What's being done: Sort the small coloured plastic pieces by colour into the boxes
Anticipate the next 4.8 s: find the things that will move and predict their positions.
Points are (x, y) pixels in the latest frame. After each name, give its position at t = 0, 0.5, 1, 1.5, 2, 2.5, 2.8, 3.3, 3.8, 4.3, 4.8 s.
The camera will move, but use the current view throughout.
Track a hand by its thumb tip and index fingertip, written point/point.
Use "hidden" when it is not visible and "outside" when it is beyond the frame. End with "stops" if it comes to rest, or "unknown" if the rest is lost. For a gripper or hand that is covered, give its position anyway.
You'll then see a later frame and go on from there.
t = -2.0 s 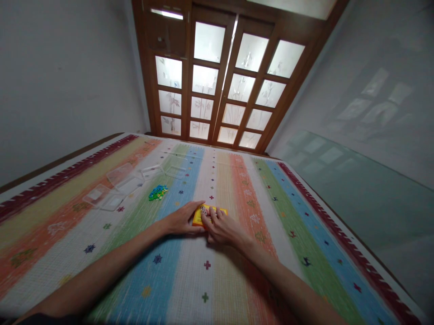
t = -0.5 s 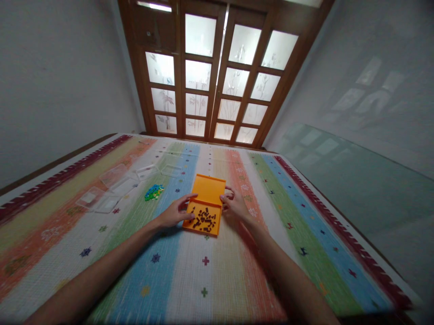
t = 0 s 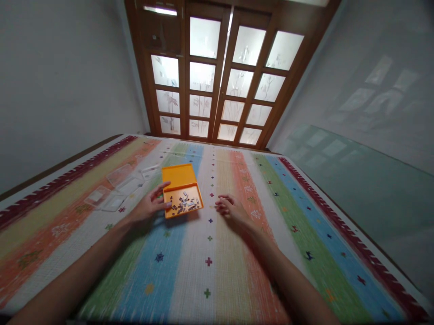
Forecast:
orange hinged plastic box: (182, 190) (140, 171) (144, 169) (153, 174) (148, 173) (190, 186) (201, 198) (196, 194) (202, 185) (200, 175) (200, 171)
bunch of dark red plastic pieces: (184, 203) (152, 187) (151, 184) (148, 194) (146, 196) (146, 196) (146, 196) (146, 196) hidden hidden hidden
left hand: (172, 202)/(170, 183) (143, 187)/(134, 172) (142, 190)/(139, 175) (142, 196)/(145, 188) (138, 194)/(140, 184) (179, 194)/(178, 181) (189, 198)/(191, 186) (181, 199)/(180, 190) (169, 197)/(157, 183) (170, 187)/(169, 186) (167, 188)/(166, 188)
right hand: (219, 199)/(219, 199) (219, 204)/(219, 207) (220, 205)/(220, 207) (220, 205)/(220, 207) (220, 206)/(220, 207) (218, 207)/(218, 200) (206, 218)/(204, 218) (200, 215)/(202, 218) (199, 203)/(202, 207) (200, 189)/(200, 192) (197, 184)/(199, 184)

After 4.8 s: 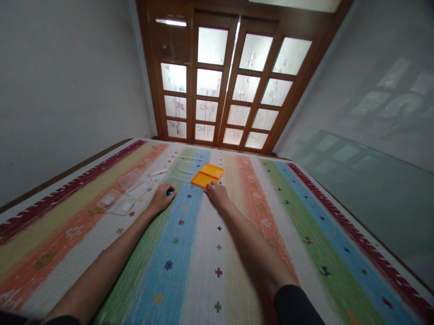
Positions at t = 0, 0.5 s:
right hand: (205, 190)/(207, 189) (218, 195)/(219, 189)

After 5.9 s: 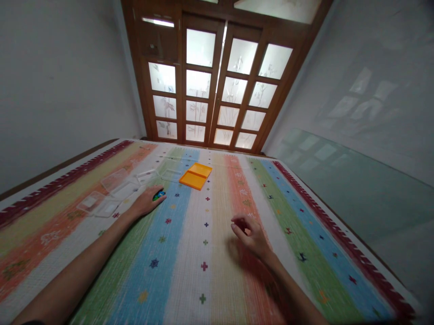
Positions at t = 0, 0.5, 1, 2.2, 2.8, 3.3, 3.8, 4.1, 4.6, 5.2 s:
left hand: (166, 196)/(164, 190) (166, 194)/(166, 192) (170, 196)/(169, 207) (193, 240)/(201, 219) stops
right hand: (233, 226)/(232, 226) (233, 231)/(233, 233) (233, 230)/(232, 232) (212, 242)/(210, 222) stops

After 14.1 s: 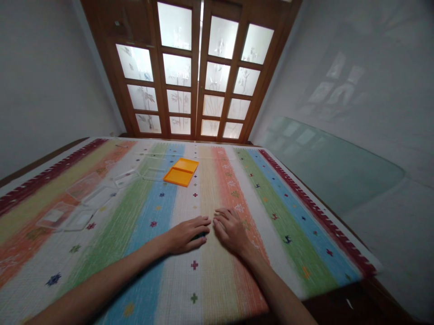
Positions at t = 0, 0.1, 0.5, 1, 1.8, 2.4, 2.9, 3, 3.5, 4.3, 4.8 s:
orange hinged plastic box: (182, 172) (182, 172) (182, 172) (182, 172) (182, 172) (182, 172) (182, 172) (182, 172) (182, 172) (195, 186) (197, 188)
left hand: (205, 242)/(210, 236) (206, 242)/(210, 241) (207, 244)/(213, 240) (176, 199)/(175, 216) (178, 240)/(178, 244) (157, 212)/(160, 211) (128, 205)/(125, 198) (134, 208)/(133, 201) (139, 211)/(141, 202) (145, 215)/(147, 205) (149, 216)/(151, 206)
right hand: (217, 221)/(212, 221) (217, 221)/(213, 222) (217, 220)/(213, 223) (216, 221)/(212, 225) (206, 240)/(201, 232) (215, 225)/(209, 228) (199, 198)/(196, 198) (193, 192)/(190, 190) (186, 186)/(183, 186) (206, 201)/(203, 205) (208, 203)/(206, 206)

